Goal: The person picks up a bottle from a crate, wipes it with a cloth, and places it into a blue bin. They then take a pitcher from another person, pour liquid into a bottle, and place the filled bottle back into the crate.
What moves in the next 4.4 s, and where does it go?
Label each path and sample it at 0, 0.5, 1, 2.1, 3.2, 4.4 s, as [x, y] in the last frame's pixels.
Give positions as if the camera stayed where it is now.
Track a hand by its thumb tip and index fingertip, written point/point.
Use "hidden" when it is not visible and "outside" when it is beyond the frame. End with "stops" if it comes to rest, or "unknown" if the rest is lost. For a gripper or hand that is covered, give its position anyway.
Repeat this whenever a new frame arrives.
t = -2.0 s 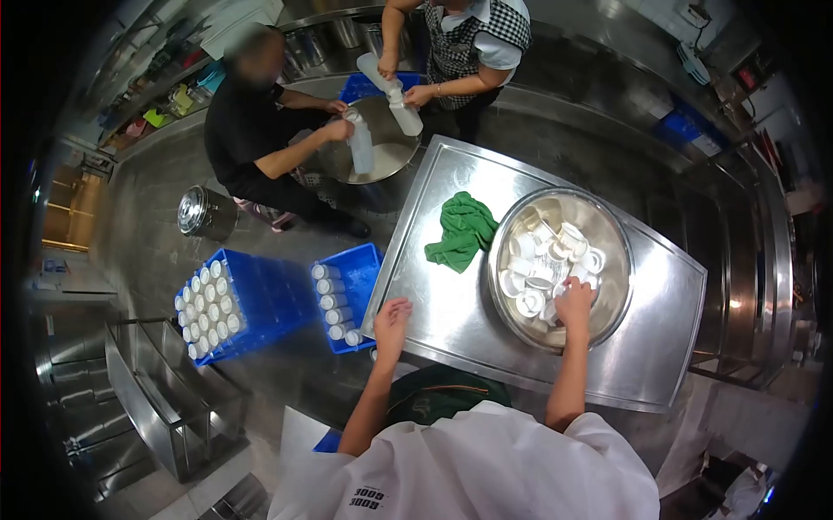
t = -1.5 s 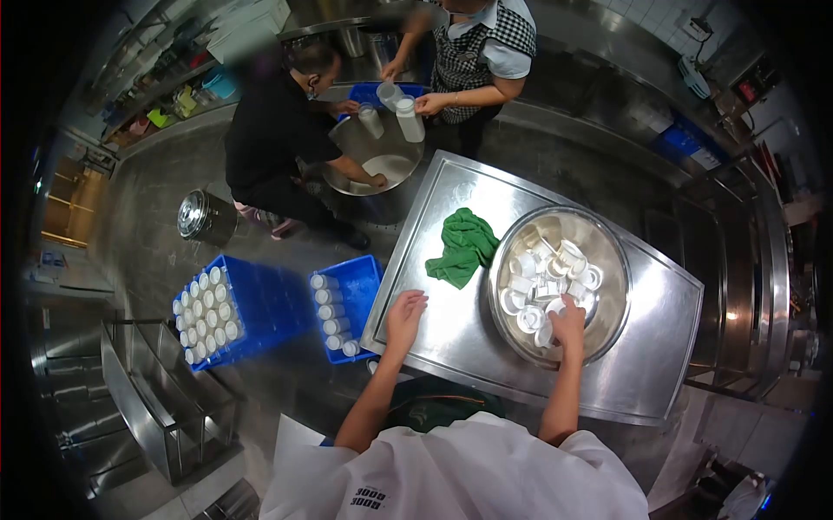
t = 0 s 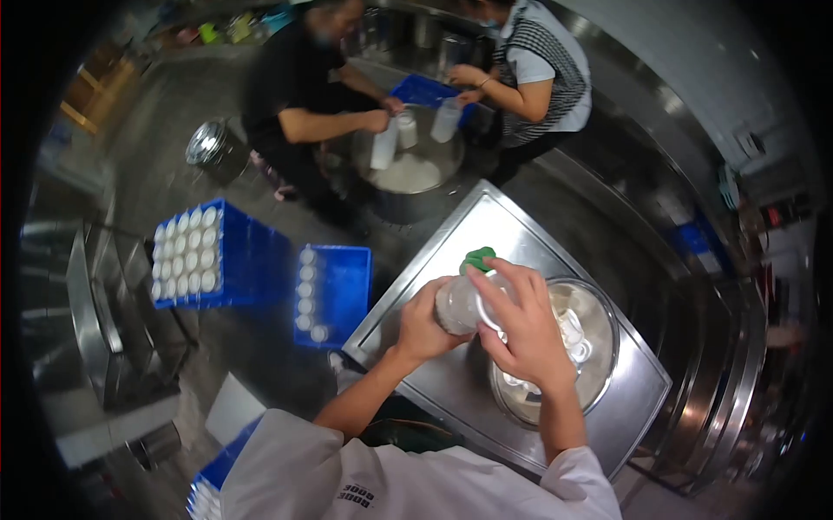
clear plastic pitcher: [461, 304] [306, 354] [253, 344] [331, 331] [319, 337] [319, 337]
clear plastic pitcher: [407, 129] [407, 129] [407, 129] [407, 129] [407, 129] [413, 336]
white pitcher lid: [493, 300] [308, 349] [263, 348] [335, 334] [318, 337] [318, 337]
left hand: [476, 326]/[452, 277] [349, 358]/[320, 321] [273, 361]/[257, 327] [310, 458]/[311, 457] [358, 332]/[359, 317] [425, 367]/[402, 320]
right hand: [488, 329]/[477, 274] [334, 378]/[295, 336] [272, 362]/[264, 335] [330, 337]/[348, 329] [531, 368]/[543, 356] [557, 364]/[576, 353]

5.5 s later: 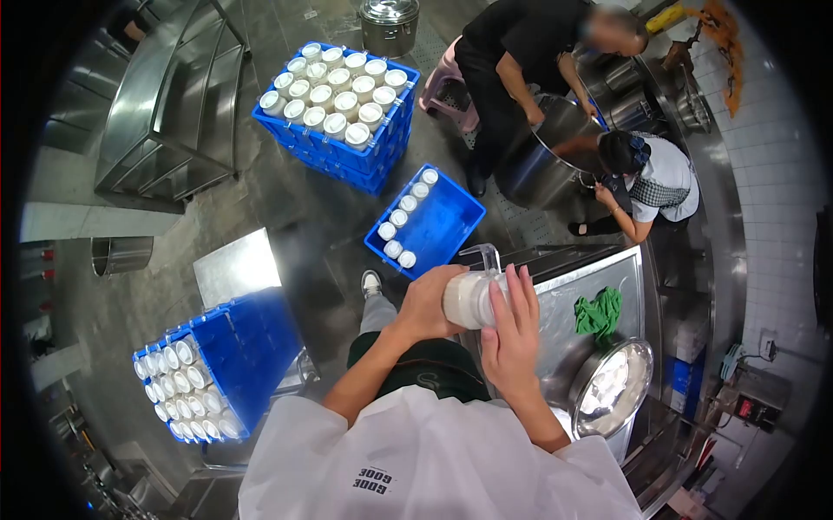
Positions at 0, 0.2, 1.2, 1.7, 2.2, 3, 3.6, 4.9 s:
clear plastic pitcher: [469, 298] [473, 287] [476, 277] [477, 248] [428, 237] [418, 266] [421, 259] [469, 284]
white pitcher lid: [495, 299] [499, 288] [492, 273] [504, 241] [448, 254] [420, 276] [422, 268] [467, 284]
left hand: [472, 320]/[465, 271] [477, 314]/[469, 263] [486, 300]/[478, 250] [472, 276]/[460, 230] [425, 292]/[411, 263] [331, 374]/[328, 372] [329, 361]/[327, 358] [562, 330]/[565, 328]
right hand: [479, 324]/[483, 288] [470, 322]/[485, 276] [474, 276]/[465, 245] [482, 254]/[505, 203] [440, 263]/[435, 235] [417, 276]/[412, 274] [416, 274]/[412, 268] [575, 390]/[589, 385]

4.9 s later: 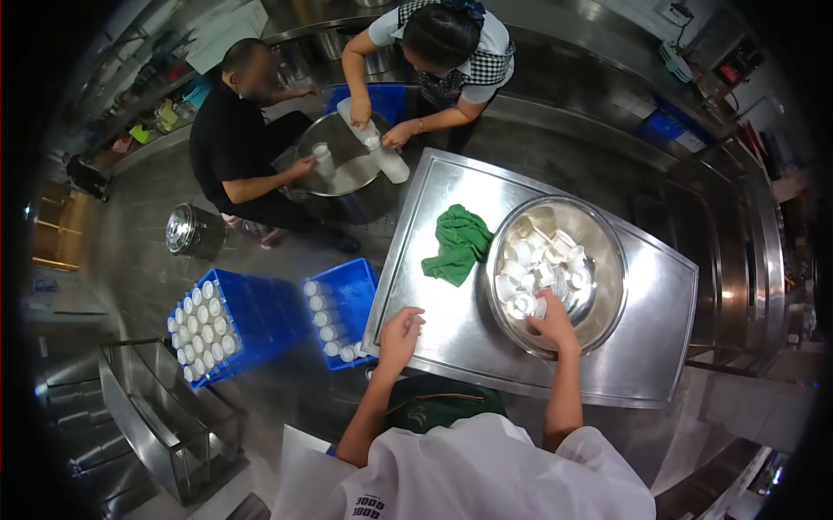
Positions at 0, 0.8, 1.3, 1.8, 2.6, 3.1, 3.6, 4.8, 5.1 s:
white pitcher lid: [538, 307] [554, 301] [552, 299] [539, 301] stops
left hand: [417, 319]/[421, 311] [403, 327]/[406, 319] [402, 324]/[407, 318] [403, 328]/[407, 320] [405, 328]/[409, 321] [402, 331]/[406, 320] [401, 336]/[401, 323] [411, 363]/[395, 317] unknown
right hand: [527, 319]/[538, 296] [544, 299]/[554, 297] [545, 295]/[551, 287] [535, 305]/[546, 294] [533, 304]/[546, 295] [533, 304]/[547, 293] [528, 305]/[545, 292] [523, 309]/[541, 289] unknown

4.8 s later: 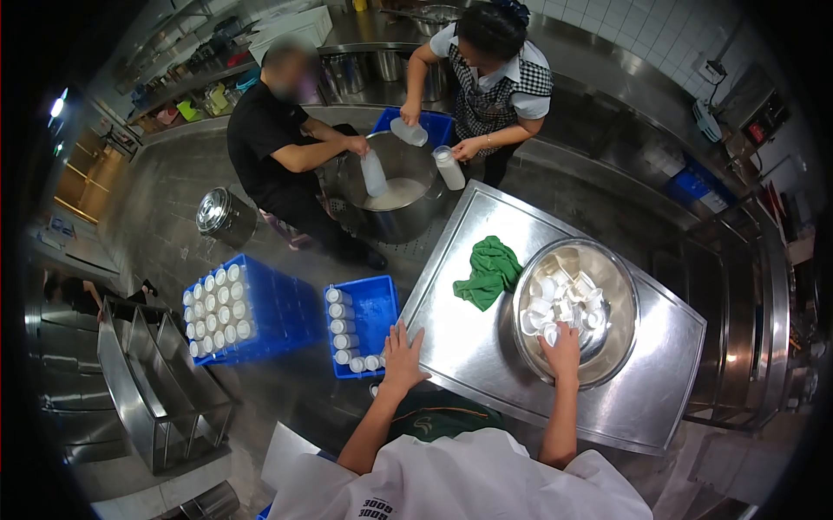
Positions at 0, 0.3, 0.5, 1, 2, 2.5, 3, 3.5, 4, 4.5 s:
clear plastic pitcher: hidden [376, 158] [376, 158] [376, 158] [440, 302] [252, 402] [187, 388] [292, 338] [341, 332] [339, 325]
white pitcher lid: [552, 333] [552, 333] [552, 333] [552, 333] [466, 300] [356, 362] [286, 379] [348, 336] [383, 340] [378, 339]

